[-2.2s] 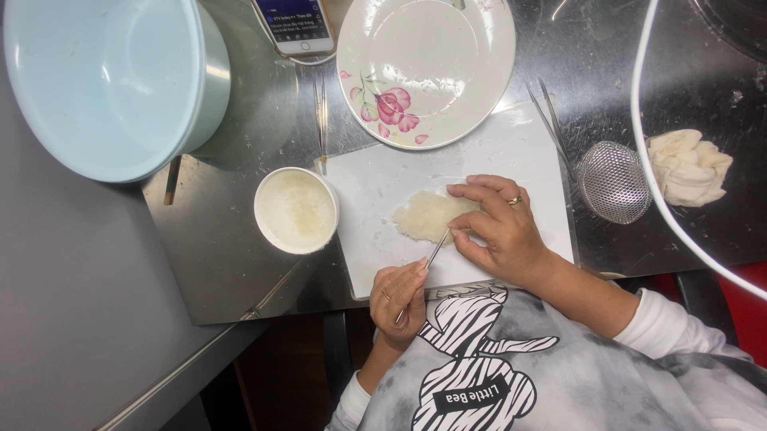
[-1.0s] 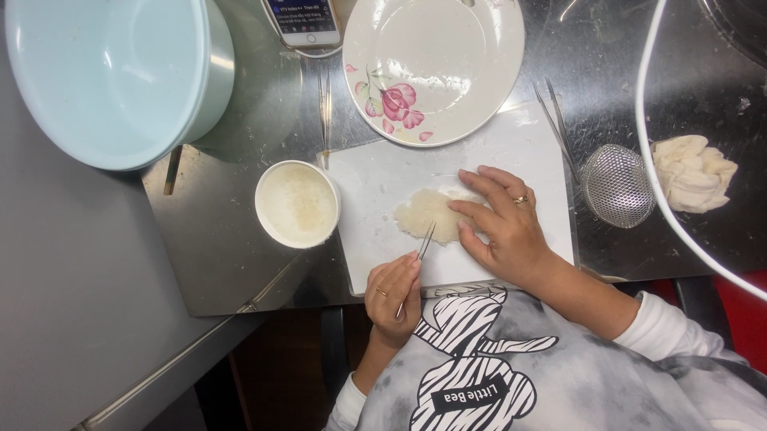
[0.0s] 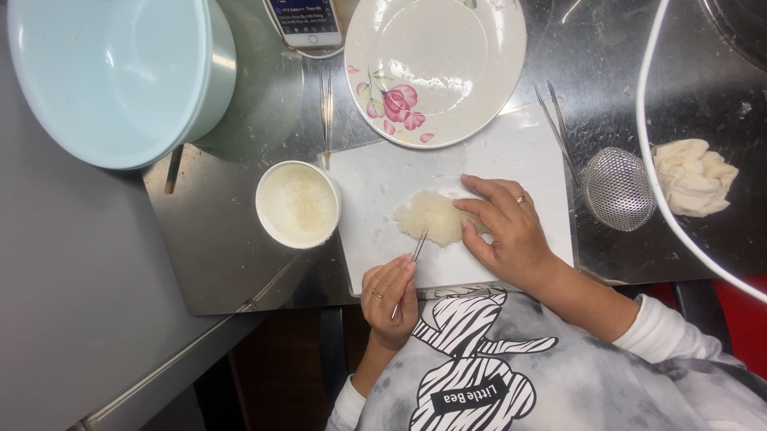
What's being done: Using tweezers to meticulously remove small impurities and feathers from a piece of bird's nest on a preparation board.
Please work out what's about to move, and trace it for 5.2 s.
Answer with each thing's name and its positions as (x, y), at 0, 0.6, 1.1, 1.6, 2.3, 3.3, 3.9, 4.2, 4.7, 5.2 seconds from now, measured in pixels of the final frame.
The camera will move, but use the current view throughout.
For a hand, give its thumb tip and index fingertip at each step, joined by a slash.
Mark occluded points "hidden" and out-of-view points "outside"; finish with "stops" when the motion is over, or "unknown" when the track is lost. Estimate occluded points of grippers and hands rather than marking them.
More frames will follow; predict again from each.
metal tweezers: (410, 273) (419, 276) (414, 281) (307, 282) (358, 285) (396, 273) (386, 271) (397, 273) (407, 254) (404, 258)
left hand: (411, 280)/(415, 265) (419, 283)/(426, 271) (415, 285)/(422, 275) (308, 286)/(306, 277) (358, 291)/(358, 281) (398, 281)/(400, 267) (387, 278)/(388, 265) (399, 279)/(401, 267) (408, 262)/(412, 248) (407, 264)/(410, 249)
right hand: (463, 219)/(456, 203) (451, 230)/(445, 214) (456, 226)/(455, 224) (468, 238)/(467, 201) (435, 250)/(439, 202) (432, 255)/(422, 206) (427, 268)/(415, 210) (457, 217)/(450, 177) (458, 212)/(447, 186) (445, 220)/(436, 198)

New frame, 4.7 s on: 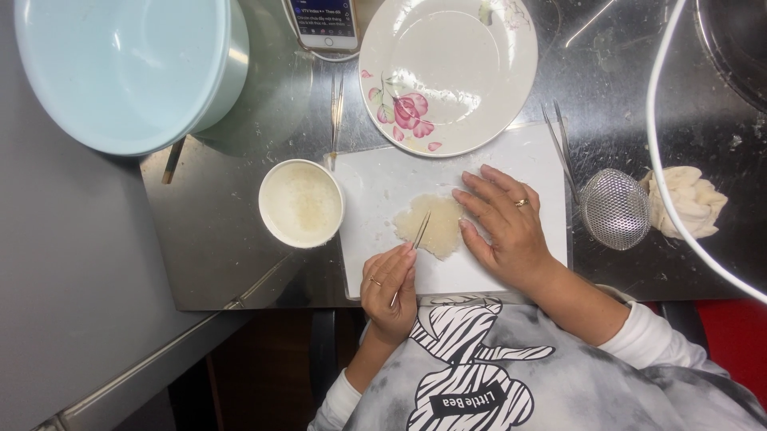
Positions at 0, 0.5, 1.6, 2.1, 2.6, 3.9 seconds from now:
right hand: (463, 221)/(454, 195) (451, 228)/(443, 206) stops

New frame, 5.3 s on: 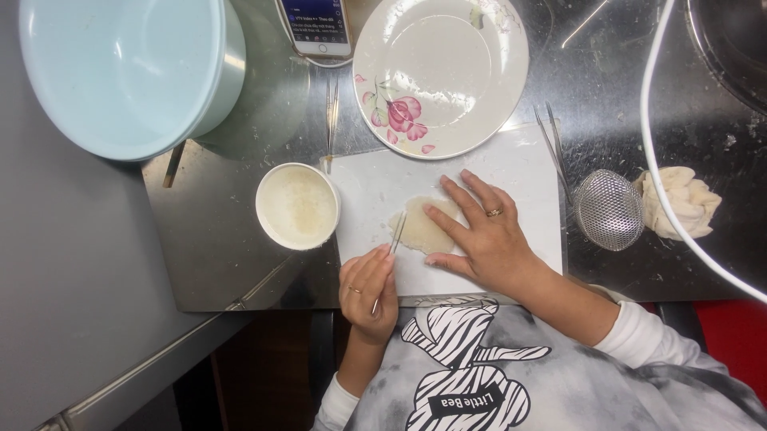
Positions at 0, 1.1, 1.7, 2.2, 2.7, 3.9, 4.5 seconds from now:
metal tweezers: (388, 261) (405, 253) (401, 263) (301, 276) (398, 275) (347, 285) (380, 288)
left hand: (391, 271)/(393, 258) (406, 261)/(411, 248) (401, 269)/(406, 255) (303, 279)/(302, 271) (400, 280)/(400, 265) (352, 287)/(351, 272) (382, 296)/(379, 284)
right hand: (425, 261)/(426, 210) (428, 254)/(435, 204) (438, 240)/(438, 202) (422, 266)/(423, 221) (440, 236)/(436, 216) (446, 229)/(443, 221) (446, 226)/(443, 220)

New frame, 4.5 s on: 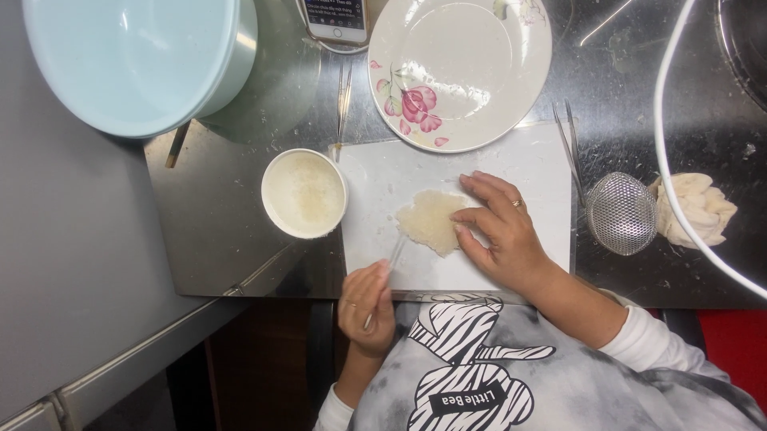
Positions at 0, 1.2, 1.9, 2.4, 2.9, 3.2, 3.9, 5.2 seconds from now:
metal tweezers: (386, 281) (409, 272) (344, 281) (369, 279) (420, 268) (420, 266) (327, 280) (416, 269)
left hand: (388, 290)/(386, 278) (409, 277)/(415, 263) (350, 286)/(350, 270) (371, 288)/(370, 279) (421, 274)/(426, 260) (421, 274)/(425, 260) (331, 282)/(329, 267) (415, 275)/(422, 260)
right hand: (457, 222)/(455, 216) (457, 222)/(456, 216) (458, 224)/(461, 221) (444, 253)/(439, 231) (467, 223)/(461, 211) (468, 222)/(462, 210) (451, 243)/(446, 223) (464, 223)/(459, 211)

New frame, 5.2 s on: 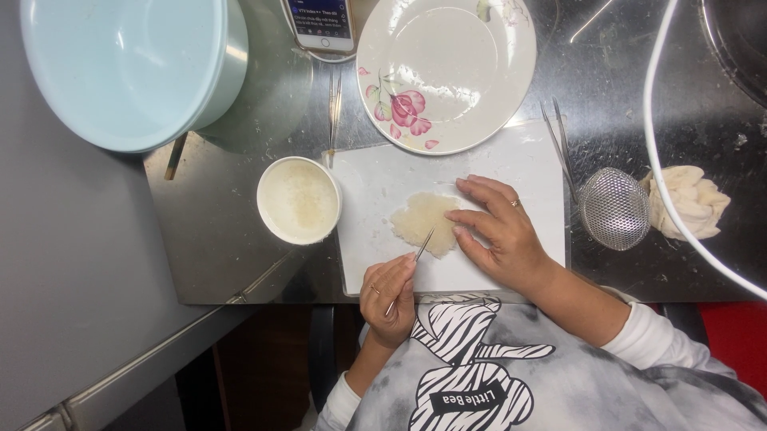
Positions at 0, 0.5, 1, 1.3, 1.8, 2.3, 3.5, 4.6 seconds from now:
metal tweezers: (410, 272) (323, 281) (396, 278) (412, 269) (412, 267) (413, 272) (336, 284) (416, 266)
left hand: (409, 278)/(415, 263) (326, 286)/(325, 270) (399, 283)/(399, 270) (414, 275)/(416, 261) (411, 275)/(417, 260) (411, 280)/(419, 266) (341, 285)/(338, 274) (417, 273)/(422, 258)
right hand: (456, 224)/(450, 213) (443, 244)/(437, 225) (453, 230)/(448, 220) (458, 223)/(452, 214) (459, 221)/(452, 213) (446, 232)/(441, 215) (450, 241)/(437, 229) (464, 218)/(468, 218)

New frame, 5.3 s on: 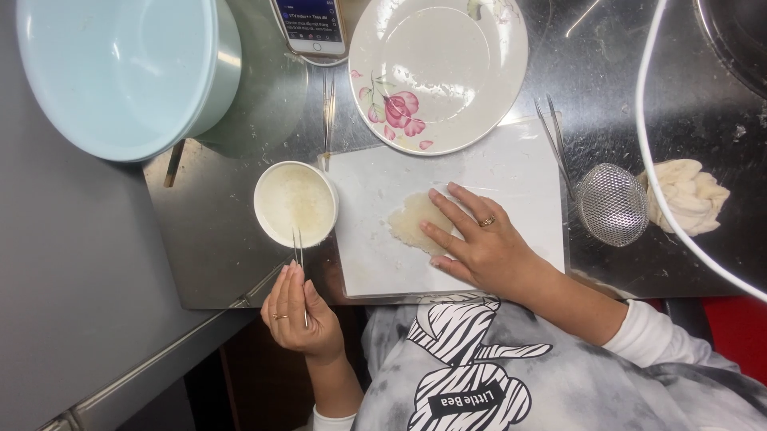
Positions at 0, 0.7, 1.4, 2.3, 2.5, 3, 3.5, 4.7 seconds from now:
metal tweezers: (301, 277) (414, 267) (413, 266) (308, 277) (341, 287) (414, 265) (412, 266) (417, 271)
left hand: (304, 282)/(299, 272) (416, 276)/(419, 262) (413, 274)/(419, 259) (313, 282)/(309, 271) (344, 293)/(342, 282) (415, 271)/(419, 256) (413, 273)/(418, 258) (414, 278)/(422, 266)
right hand: (428, 261)/(424, 226) (452, 222)/(457, 220) (453, 221)/(458, 220) (427, 258)/(423, 222) (437, 253)/(436, 237) (455, 221)/(459, 222) (457, 220)/(459, 219) (449, 229)/(451, 222)

